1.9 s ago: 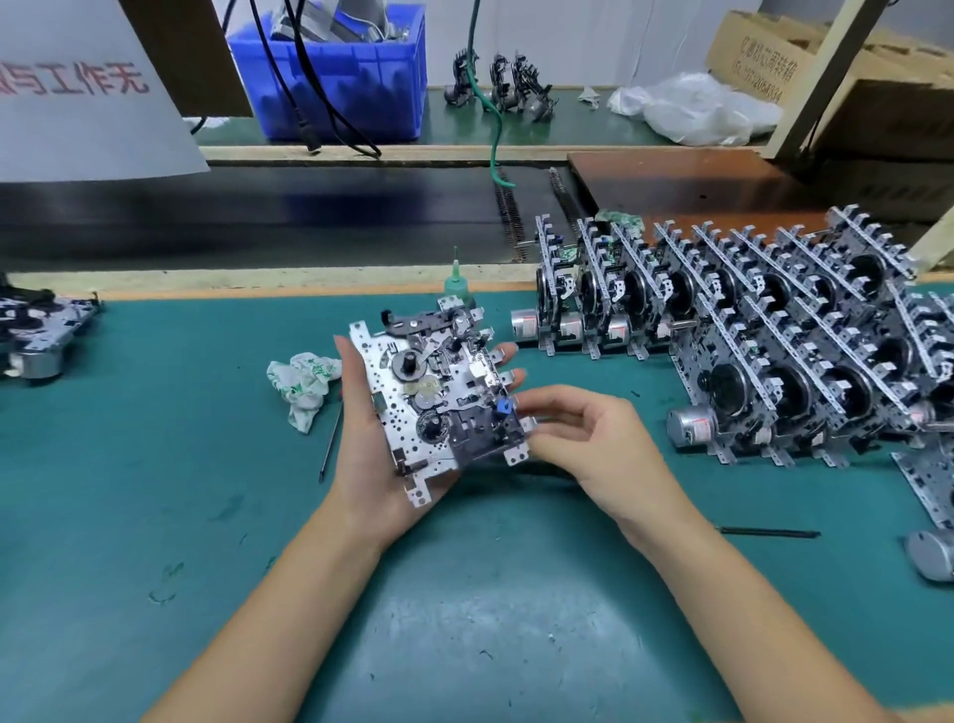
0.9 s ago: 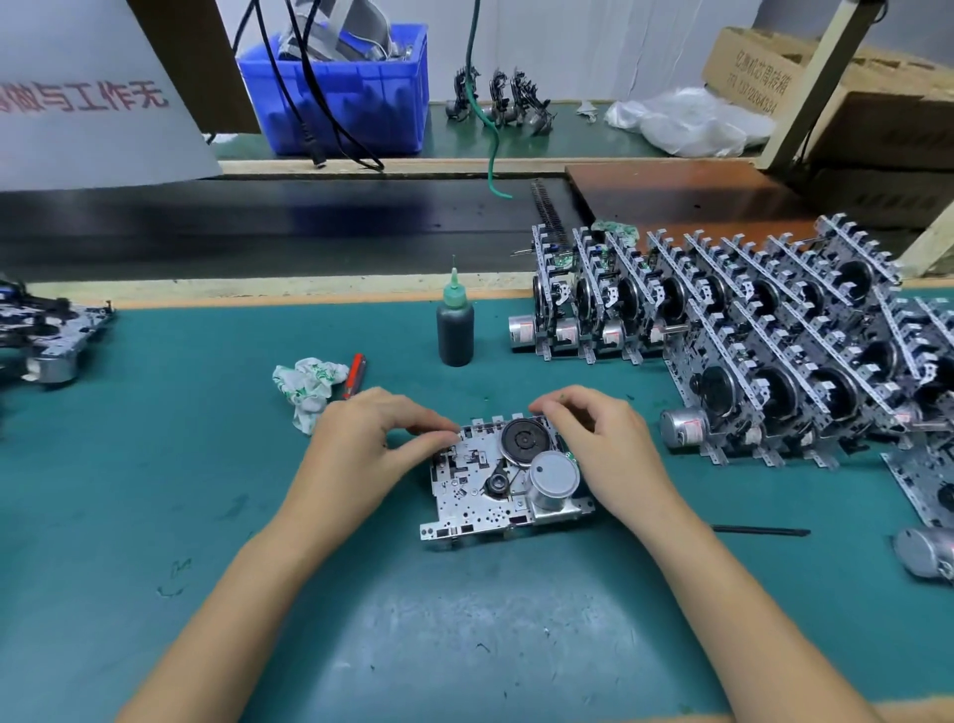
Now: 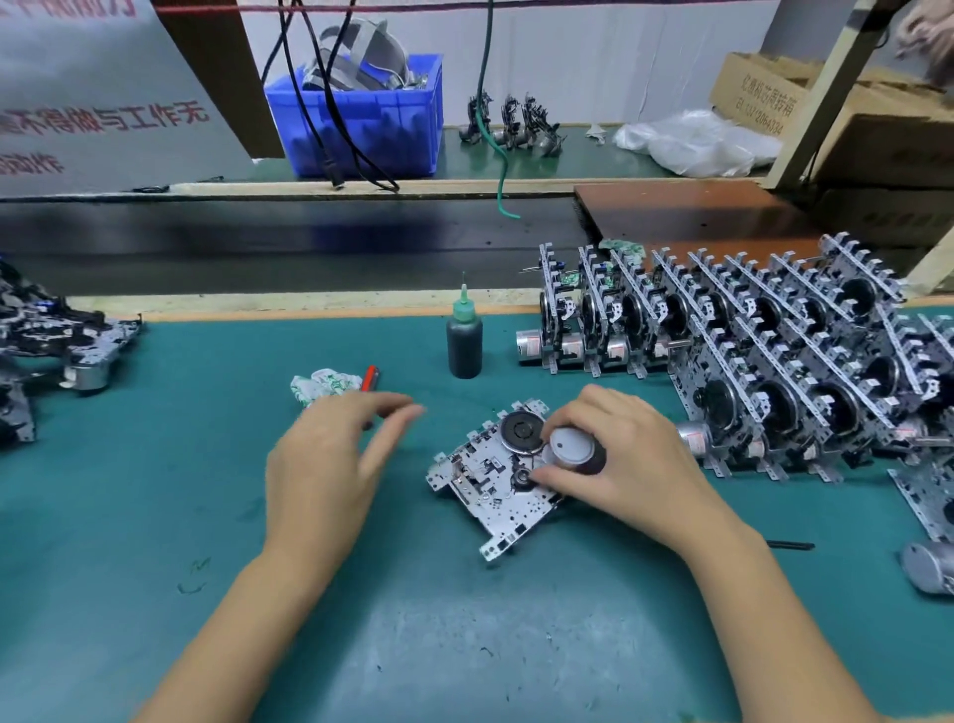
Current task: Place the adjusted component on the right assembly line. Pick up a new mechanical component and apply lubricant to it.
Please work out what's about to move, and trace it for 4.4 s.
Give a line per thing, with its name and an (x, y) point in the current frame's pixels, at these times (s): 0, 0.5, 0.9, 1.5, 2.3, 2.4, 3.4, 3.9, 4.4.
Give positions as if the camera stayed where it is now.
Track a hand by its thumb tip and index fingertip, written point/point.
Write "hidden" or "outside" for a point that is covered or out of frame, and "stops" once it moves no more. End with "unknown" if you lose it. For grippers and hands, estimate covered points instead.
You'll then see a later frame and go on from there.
red-handled screwdriver: (368, 383) (360, 398) (383, 412) (555, 392) (513, 416) (511, 418) (493, 435) (491, 420) (488, 406)
left hand: (420, 401)/(411, 408) (337, 436)/(331, 408) (363, 412)/(374, 418) (461, 403)/(472, 394) (467, 481)/(479, 460) (469, 485)/(479, 461) (507, 481)/(501, 469) (483, 477)/(489, 463) (492, 465)/(494, 452)
right hand: (523, 474)/(547, 441) (554, 400)/(552, 402) (554, 396)/(551, 400) (583, 333)/(551, 368) (528, 382)/(515, 410) (529, 382)/(517, 410) (478, 443)/(521, 422) (455, 419)/(498, 401) (452, 409)/(463, 397)

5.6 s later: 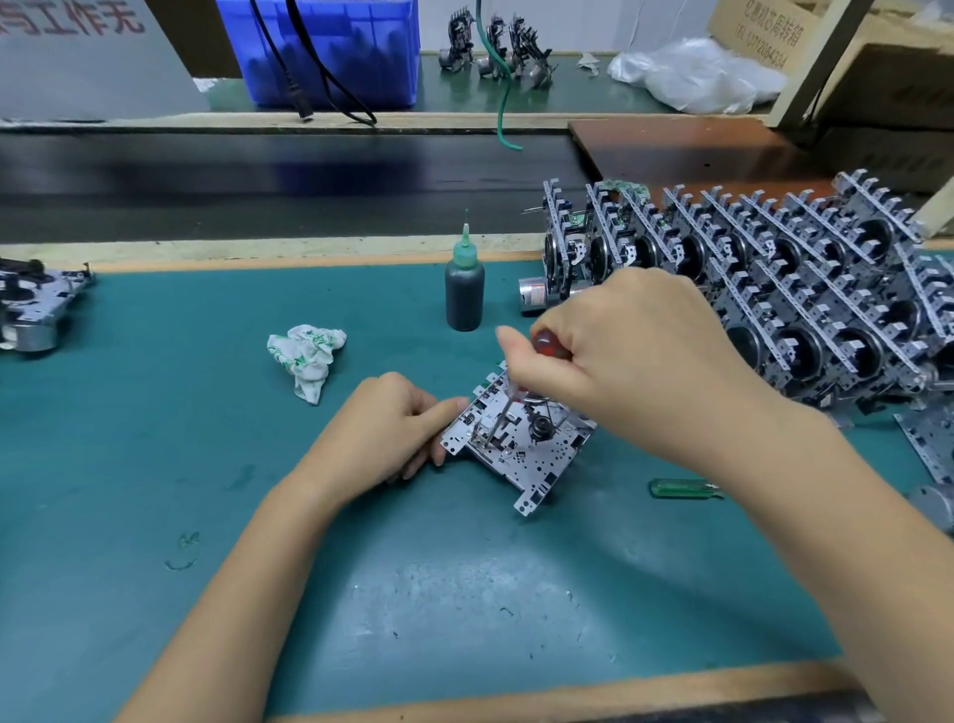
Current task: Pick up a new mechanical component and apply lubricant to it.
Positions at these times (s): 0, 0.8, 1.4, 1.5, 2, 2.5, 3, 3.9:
red-handled screwdriver: (526, 380) (521, 389) (519, 364) (506, 380) (500, 391) (507, 394) (510, 402) (513, 392)
left hand: (471, 394)/(429, 461) (521, 423)/(525, 395) (513, 420)/(529, 395) (516, 419)/(524, 383) (516, 424)/(524, 392) (512, 426)/(526, 398) (497, 396)/(489, 393) (479, 397)/(451, 468)
right hand: (487, 332)/(600, 370) (500, 365)/(507, 370) (463, 360)/(485, 347) (501, 340)/(487, 339) (476, 344)/(569, 358) (472, 361)/(518, 352) (468, 332)/(537, 355) (499, 362)/(516, 346)

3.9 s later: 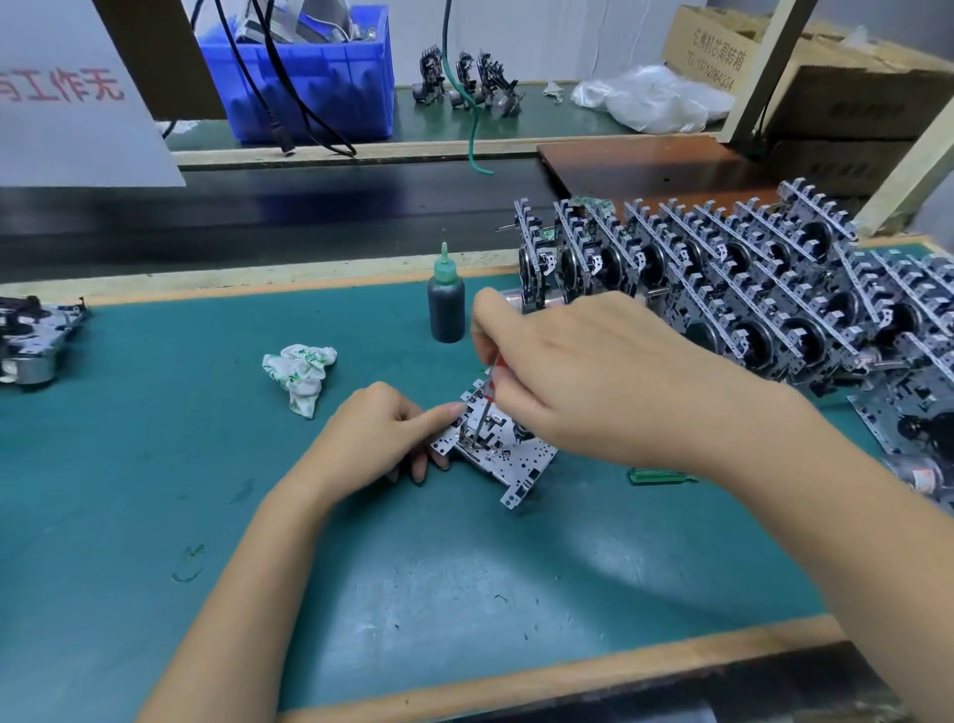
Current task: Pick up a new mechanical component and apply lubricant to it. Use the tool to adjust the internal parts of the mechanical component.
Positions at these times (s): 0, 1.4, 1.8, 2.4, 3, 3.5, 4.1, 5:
metal cassette mechanism: (502, 438) (506, 433) (505, 438) (504, 435) (506, 435) (504, 442) (510, 429) (516, 420)
red-handled screwdriver: (492, 386) (487, 399) (480, 403) (482, 397) (483, 392) (482, 382) (493, 396) (542, 410)
left hand: (464, 400)/(442, 468) (470, 407)/(437, 469) (467, 409)/(435, 471) (469, 407)/(437, 471) (478, 415)/(434, 472) (478, 413)/(429, 475) (463, 423)/(438, 475) (466, 407)/(445, 453)
right hand: (478, 360)/(492, 345) (452, 347)/(495, 341) (467, 354)/(478, 340) (472, 339)/(481, 340) (439, 353)/(454, 355) (469, 355)/(467, 355) (467, 342)/(512, 346) (526, 372)/(612, 394)

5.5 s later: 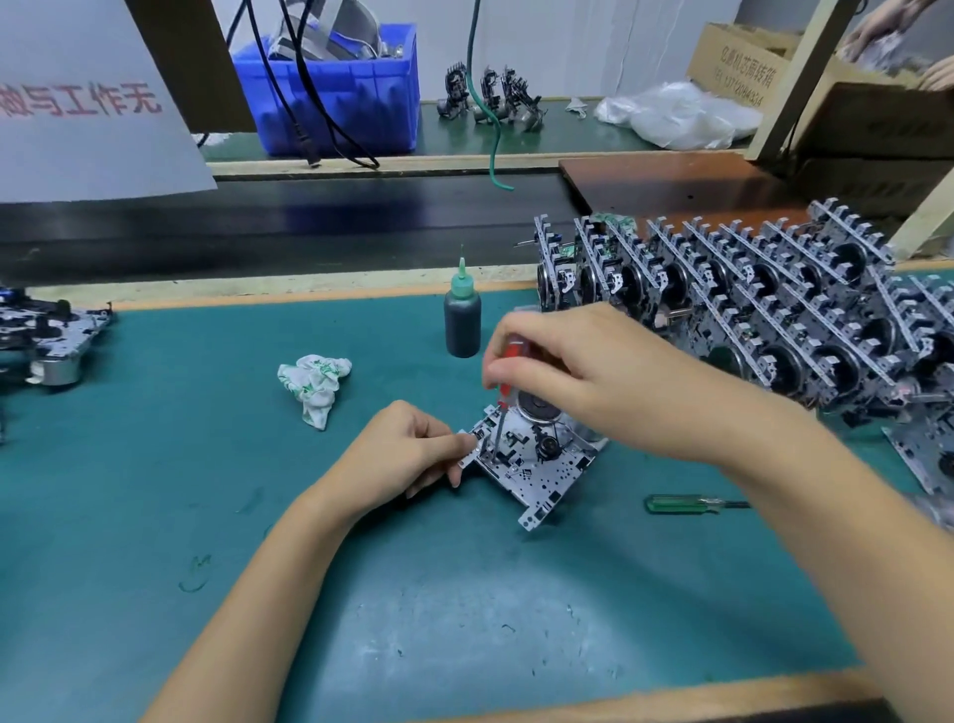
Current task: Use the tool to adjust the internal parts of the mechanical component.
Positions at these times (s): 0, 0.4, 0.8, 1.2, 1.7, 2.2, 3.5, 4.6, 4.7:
metal cassette mechanism: (534, 452) (517, 481) (530, 460) (535, 457) (530, 467) (531, 451) (540, 448) stops
red-handled screwdriver: (507, 395) (451, 383) (493, 390) (507, 382) (474, 394) (534, 405) (642, 344) (631, 349) (626, 350)
left hand: (478, 438)/(454, 484) (474, 438)/(457, 471) (479, 438)/(453, 485) (482, 441)/(456, 484) (485, 441)/(459, 479) (485, 440)/(458, 486) (504, 459)/(421, 464) (502, 439)/(503, 437) (501, 441)/(502, 437)
right hand: (478, 363)/(488, 381) (411, 383)/(459, 396) (456, 358)/(455, 371) (517, 327)/(485, 299) (450, 403)/(432, 399) (495, 354)/(567, 369) (690, 258)/(644, 326) (668, 264)/(630, 331) (660, 266)/(629, 331)

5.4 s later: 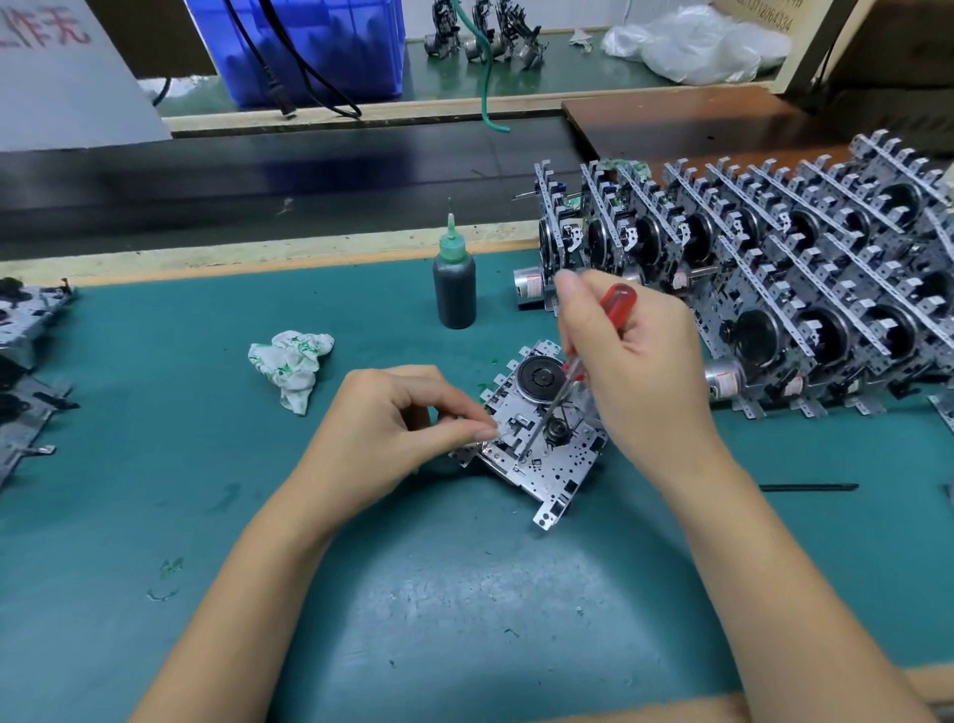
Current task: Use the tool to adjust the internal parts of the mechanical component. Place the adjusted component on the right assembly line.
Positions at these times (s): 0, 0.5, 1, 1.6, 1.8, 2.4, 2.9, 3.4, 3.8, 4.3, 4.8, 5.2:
metal cassette mechanism: (540, 434) (538, 439) (537, 441) (535, 446) (533, 453) (525, 446) (539, 437) (545, 441) stops
red-handled screwdriver: (572, 374) (548, 381) (546, 387) (539, 383) (545, 346) (507, 406) (497, 379) (507, 394) (515, 386) (510, 393) (500, 393) (507, 387)
left hand: (502, 434)/(502, 425) (503, 429)/(501, 427) (502, 430)/(501, 428) (509, 446)/(505, 424) (530, 418)/(532, 406) (462, 356)/(454, 374) (521, 415)/(521, 402) (518, 421)/(516, 408) (517, 424)/(521, 392) (515, 427)/(519, 409) (513, 429)/(518, 417) (519, 429)/(526, 415)
right hand: (567, 268)/(583, 352) (543, 294)/(559, 363) (540, 297)/(558, 371) (514, 304)/(550, 373) (485, 310)/(531, 376) (468, 218)/(491, 327) (469, 305)/(433, 298) (491, 364)/(463, 327) (476, 384)/(529, 359) (520, 349)/(472, 316) (482, 372)/(473, 331) (477, 370)/(512, 355)

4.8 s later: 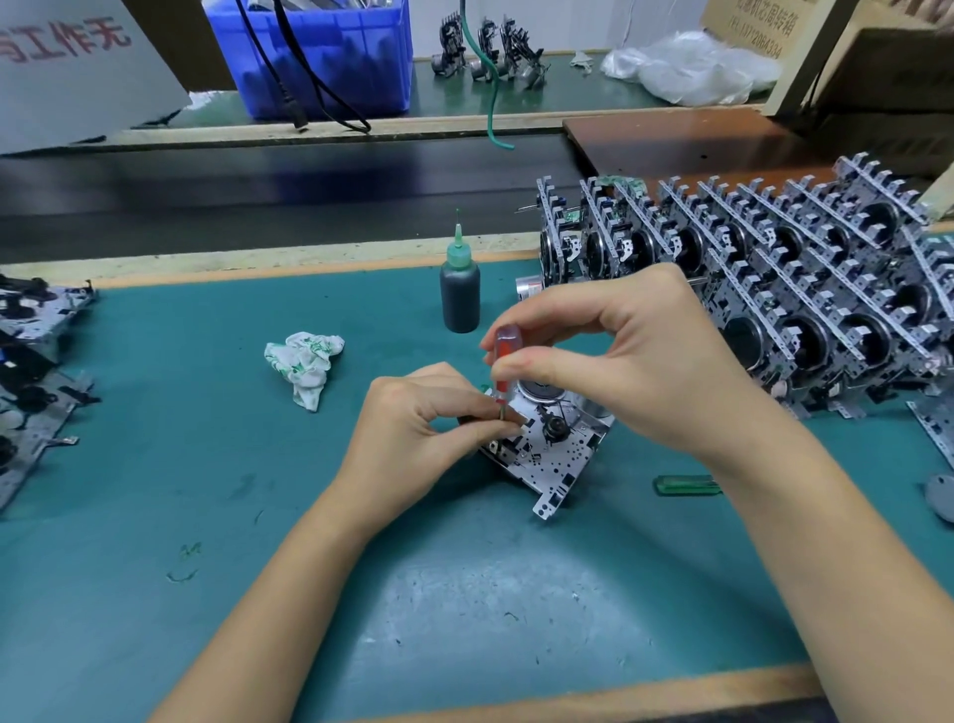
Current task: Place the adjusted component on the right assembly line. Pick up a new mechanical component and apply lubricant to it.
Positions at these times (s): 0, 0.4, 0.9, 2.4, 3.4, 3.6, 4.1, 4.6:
metal cassette mechanism: (547, 438) (544, 440) (541, 450) (536, 428) (538, 430) (535, 433) (535, 429) (465, 409)
red-handled screwdriver: (504, 388) (510, 382) (525, 381) (551, 408) (536, 399) (531, 407) (545, 409) (553, 409)
left hand: (514, 424)/(519, 413) (520, 423)/(527, 410) (546, 410)/(545, 415) (507, 382)/(464, 432) (504, 381)/(451, 434) (503, 381)/(455, 434) (503, 382)/(452, 438) (436, 354)/(376, 411)
right hand: (489, 367)/(481, 329) (484, 364)/(516, 351) (485, 388)/(536, 374) (549, 351)/(563, 371) (534, 362)/(512, 379) (514, 373)/(520, 395) (528, 353)/(580, 393) (551, 420)/(544, 400)

